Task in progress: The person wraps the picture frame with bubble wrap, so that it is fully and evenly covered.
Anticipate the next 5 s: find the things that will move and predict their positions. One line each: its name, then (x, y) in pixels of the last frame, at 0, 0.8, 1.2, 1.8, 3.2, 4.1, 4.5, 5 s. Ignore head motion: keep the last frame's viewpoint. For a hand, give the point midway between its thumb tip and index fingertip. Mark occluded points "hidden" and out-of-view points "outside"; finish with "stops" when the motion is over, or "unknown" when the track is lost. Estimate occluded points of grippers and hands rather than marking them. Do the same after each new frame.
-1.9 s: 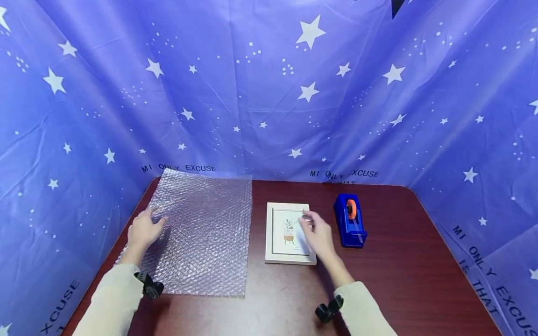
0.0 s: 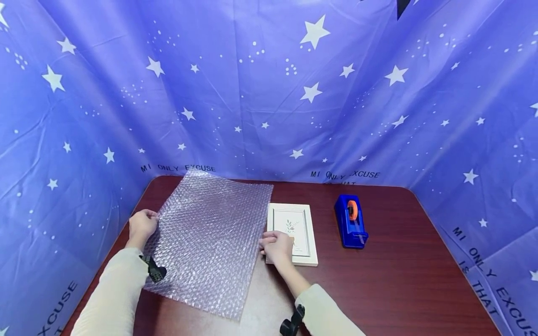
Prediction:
white picture frame: (292, 233) (292, 233) (292, 233) (292, 234) (299, 235) (291, 225) (269, 226) (240, 226)
left hand: (157, 218) (222, 205) (256, 218) (273, 227) (281, 231) (271, 224) (248, 227) (219, 227)
right hand: (266, 239) (318, 226) (318, 233) (316, 236) (324, 238) (318, 229) (297, 225) (267, 224)

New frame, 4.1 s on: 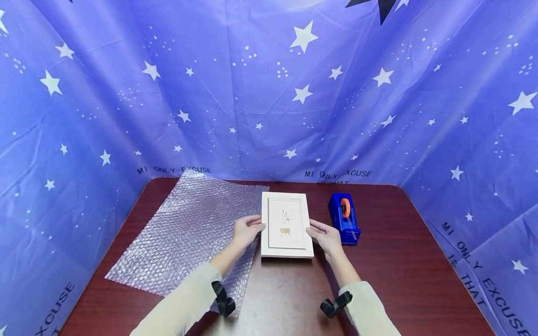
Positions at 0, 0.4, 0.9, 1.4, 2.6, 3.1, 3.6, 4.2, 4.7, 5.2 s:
clear bubble wrap sheet: (202, 238) (202, 238) (202, 238) (202, 238) (202, 238) (202, 238) (202, 238) (202, 236) (214, 237) (222, 236)
white picture frame: (286, 223) (264, 224) (236, 225) (215, 226) (206, 232) (207, 231) (207, 231) (206, 230) (218, 231) (226, 230)
left hand: (266, 222) (244, 225) (215, 226) (194, 228) (183, 237) (184, 235) (185, 236) (184, 234) (196, 233) (205, 232)
right hand: (311, 227) (291, 223) (262, 223) (241, 227) (231, 228) (232, 228) (233, 228) (238, 229) (257, 238) (263, 246)

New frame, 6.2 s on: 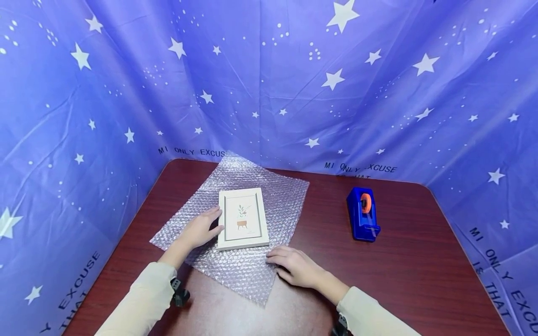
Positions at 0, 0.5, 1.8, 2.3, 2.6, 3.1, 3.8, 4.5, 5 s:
clear bubble wrap sheet: (239, 223) (238, 214) (238, 213) (238, 213) (238, 213) (238, 214) (238, 213) (242, 210) (242, 210)
left hand: (224, 219) (227, 217) (229, 226) (228, 224) (228, 224) (228, 224) (216, 195) (213, 176) (229, 174)
right hand: (274, 266) (271, 240) (272, 229) (271, 226) (267, 225) (262, 228) stops

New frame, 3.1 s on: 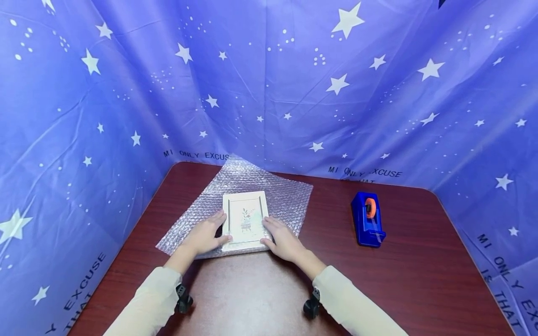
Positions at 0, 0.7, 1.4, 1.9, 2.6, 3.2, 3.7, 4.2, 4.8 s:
left hand: (231, 226) (220, 198) (217, 179) (233, 177) (240, 192) (235, 217) (244, 220) (244, 226) (250, 238)

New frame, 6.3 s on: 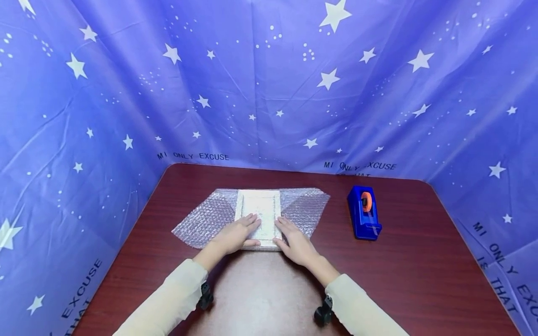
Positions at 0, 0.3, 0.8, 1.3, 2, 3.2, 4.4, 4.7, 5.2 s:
clear bubble wrap sheet: (254, 218) (254, 219) (254, 219) (254, 219) (244, 219) stops
right hand: (279, 230) (307, 215) (327, 217) (313, 217) (276, 210) (278, 213) (268, 218) (270, 217) (277, 230)

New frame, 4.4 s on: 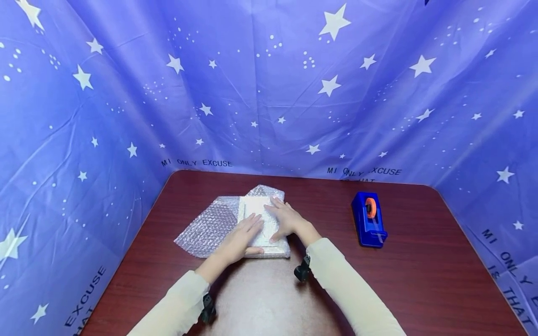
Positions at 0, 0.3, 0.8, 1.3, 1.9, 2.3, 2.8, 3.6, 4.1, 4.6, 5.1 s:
clear bubble wrap sheet: (245, 225) (245, 225) (244, 225) (243, 225) (242, 225) (243, 225) (241, 225) (256, 225) (260, 224) stops
left hand: (266, 238) (266, 241) (266, 241) (266, 241) (264, 236) (201, 225) (190, 234) (231, 209) (266, 224) (266, 225) (270, 238)
right hand: (271, 224) (273, 224) (280, 237) (277, 233) (272, 233) (273, 233) (273, 233) (273, 233) (274, 233) (276, 225) (275, 231)

